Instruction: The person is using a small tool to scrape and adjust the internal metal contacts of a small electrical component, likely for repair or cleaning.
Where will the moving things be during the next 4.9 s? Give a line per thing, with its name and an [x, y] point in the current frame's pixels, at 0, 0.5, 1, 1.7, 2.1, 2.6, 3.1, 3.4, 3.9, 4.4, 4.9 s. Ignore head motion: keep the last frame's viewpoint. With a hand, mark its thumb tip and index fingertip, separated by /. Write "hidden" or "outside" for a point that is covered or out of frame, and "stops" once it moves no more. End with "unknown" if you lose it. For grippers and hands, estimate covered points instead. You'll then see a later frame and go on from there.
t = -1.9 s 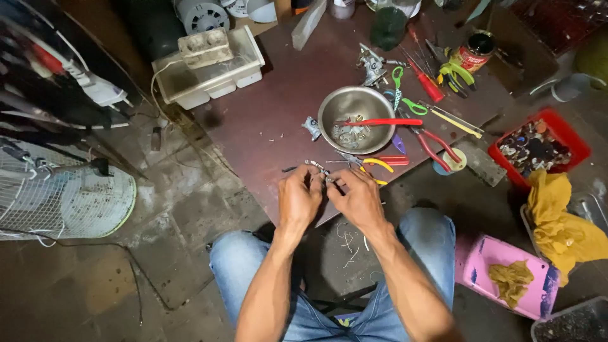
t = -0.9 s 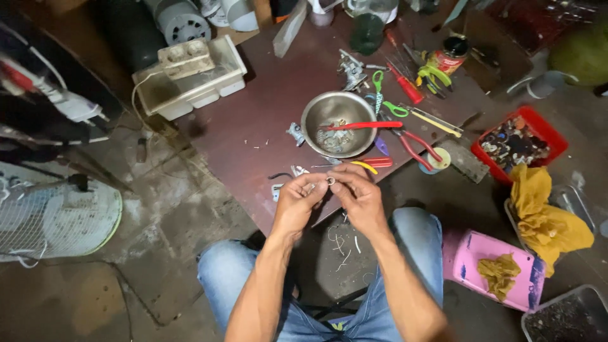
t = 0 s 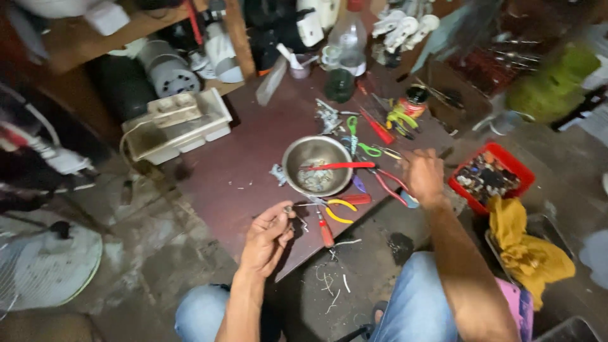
yellow utility knife: [395, 155] [388, 192] [341, 232] [340, 231] [341, 234] [349, 244] [348, 257] [356, 265] [360, 269] [360, 252] [340, 243]
small round metal fitting: [289, 210] [298, 220] [310, 231] [315, 228] [314, 231] [317, 236] [316, 241] [318, 245] [314, 238] [310, 231] [308, 225]
left hand: [287, 216]/[291, 203] [298, 223]/[300, 213] [308, 229]/[313, 224] [317, 231]/[319, 225] [325, 234]/[325, 225] [320, 241]/[320, 233] [322, 244]/[322, 242] [323, 249]/[324, 245] [319, 240]/[319, 233] [304, 230]/[309, 225] [306, 227]/[310, 222]
right hand: [402, 163]/[402, 160] [382, 200]/[387, 189] [348, 237]/[344, 231] [349, 236]/[341, 229] [345, 238]/[339, 233] [345, 246]/[337, 240] [345, 257]/[339, 252] [348, 258]/[344, 265] [347, 256]/[344, 266] [354, 258]/[350, 245] [340, 246]/[337, 235]

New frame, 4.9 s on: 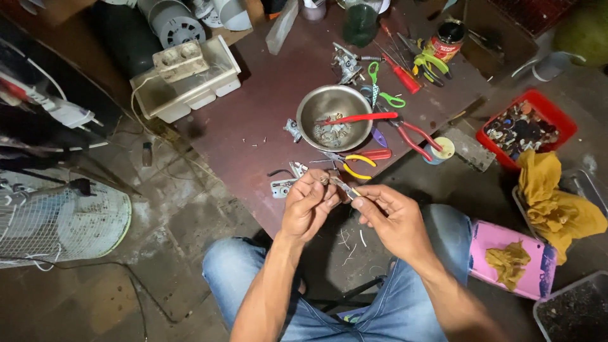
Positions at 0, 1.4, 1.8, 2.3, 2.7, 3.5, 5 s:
yellow utility knife: [359, 199] [372, 200] [369, 199] [370, 200] [370, 200] [374, 209] [369, 234]
small round metal fitting: [325, 181] [332, 183] [335, 185] [336, 186] [337, 184] [342, 196] [283, 162]
left hand: [323, 183]/[327, 177] [329, 185]/[333, 175] [334, 184]/[337, 175] [341, 184]/[341, 174] [343, 185]/[341, 175] [343, 198]/[344, 191] [282, 163]/[277, 163]
right hand: [358, 202]/[355, 191] [364, 205]/[359, 193] [365, 204]/[360, 194] [367, 205]/[363, 193] [366, 205]/[362, 195] [373, 216]/[365, 208] [364, 209]/[365, 212]

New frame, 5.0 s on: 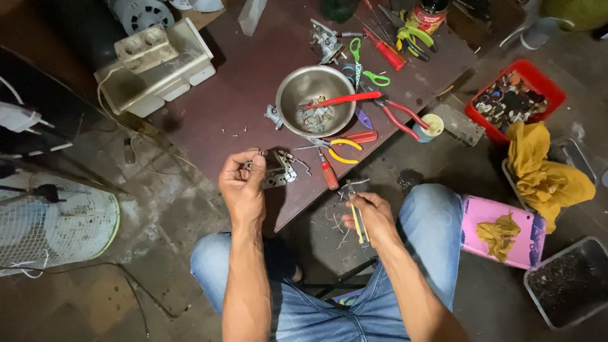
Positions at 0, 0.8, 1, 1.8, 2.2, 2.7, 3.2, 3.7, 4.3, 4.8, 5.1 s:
yellow utility knife: [358, 219] [373, 183] [382, 185] [407, 138] [406, 110] [400, 74] [422, 45] [338, 140] [340, 144] stops
small round metal fitting: [261, 153] [260, 152] [266, 155] [309, 122] hidden hidden hidden hidden hidden hidden hidden
small grey metal cap: hidden hidden hidden hidden hidden [280, 116] [280, 117] [305, 126] [313, 131] [323, 151] [325, 147]
left hand: [260, 155]/[255, 155] [258, 156]/[255, 155] [267, 155]/[263, 154] [305, 128]/[310, 121] [304, 118]/[306, 118] [280, 125]/[282, 98] [282, 120]/[283, 101] [310, 137]/[307, 108] [312, 134]/[311, 111] [325, 149]/[301, 107] [327, 148]/[311, 117]
right hand: [352, 195]/[353, 198] [370, 185]/[373, 179] [381, 181]/[382, 177] [407, 148]/[414, 134] [405, 120]/[412, 106] [401, 84]/[396, 70] [426, 61]/[427, 45] [327, 140]/[321, 131] [327, 140]/[318, 134] [325, 138]/[320, 136] [324, 154]/[323, 145]

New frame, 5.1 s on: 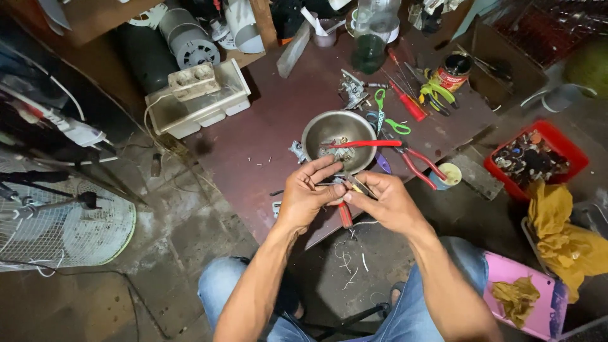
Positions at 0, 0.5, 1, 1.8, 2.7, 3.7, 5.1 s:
yellow utility knife: [359, 188] [373, 177] [356, 188] [348, 186] [345, 188] [349, 194] [362, 186]
small grey metal cap: [343, 188] [347, 183] [327, 177] [331, 175] [331, 173] [334, 181] [336, 176]
left hand: [345, 189]/[333, 158] [350, 191]/[349, 177] [328, 183]/[324, 169] [330, 181]/[323, 179] [329, 180]/[321, 180] [331, 185]/[327, 183] [335, 180]/[319, 153]
right hand: [341, 194]/[341, 186] [352, 184]/[357, 175] [348, 187]/[346, 184] [341, 182]/[336, 189] [338, 188]/[333, 184] [345, 193]/[342, 211] [351, 182]/[353, 177]

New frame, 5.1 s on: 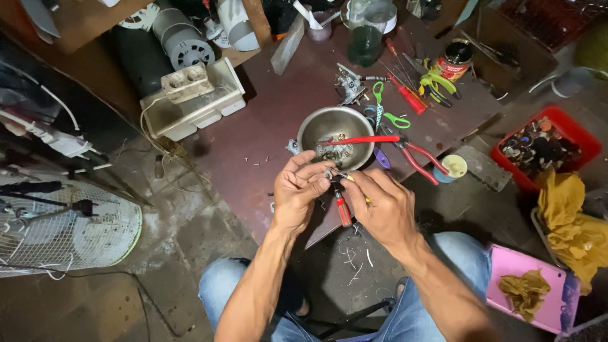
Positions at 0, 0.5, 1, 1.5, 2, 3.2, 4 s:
yellow utility knife: [356, 186] [361, 186] [345, 193] [349, 189] [340, 198] [391, 197] [385, 235]
small grey metal cap: [332, 175] [330, 175] [327, 178] [328, 181] [325, 186] [313, 174] [297, 162]
left hand: [330, 180]/[313, 152] [330, 182]/[313, 152] [327, 182]/[311, 161] [328, 187]/[310, 156] [326, 190]/[308, 156] [311, 179]/[288, 146] [294, 167]/[266, 144]
right hand: [345, 182]/[347, 176] [345, 180]/[343, 181] [337, 190]/[333, 195] [349, 186]/[349, 207] [338, 198]/[336, 211] [397, 204]/[386, 204] [384, 211]/[382, 219]

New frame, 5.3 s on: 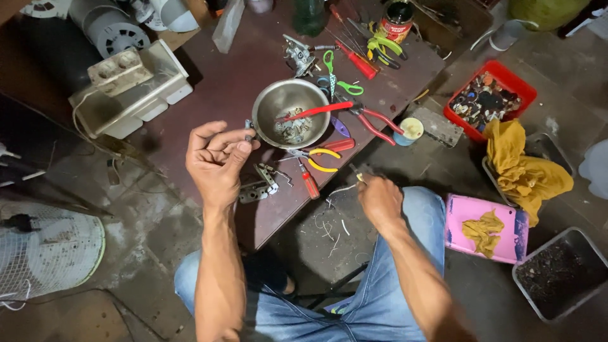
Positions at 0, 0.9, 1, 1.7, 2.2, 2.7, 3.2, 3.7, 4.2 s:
yellow utility knife: [362, 180] [379, 182] [377, 169] [349, 182] [333, 172] [310, 155] [314, 159] [312, 163] [331, 156]
small grey metal cap: [250, 139] [258, 145] [262, 151] [262, 155] [275, 148] [291, 156] [291, 154] [295, 157] [288, 152]
left hand: [247, 143]/[221, 125] [258, 153]/[234, 125] [264, 160]/[241, 127] [262, 162]/[248, 134] [278, 156]/[267, 142] [295, 163]/[286, 144] [295, 161]/[286, 141] [298, 162]/[290, 143] [286, 163]/[286, 144]
right hand: [358, 187]/[360, 186] [374, 186]/[376, 179] [380, 182]/[376, 175] [343, 186]/[339, 185] [332, 183]/[329, 157] [307, 164]/[306, 148] [308, 168]/[314, 158] [303, 172]/[310, 157] [320, 159]/[319, 148]

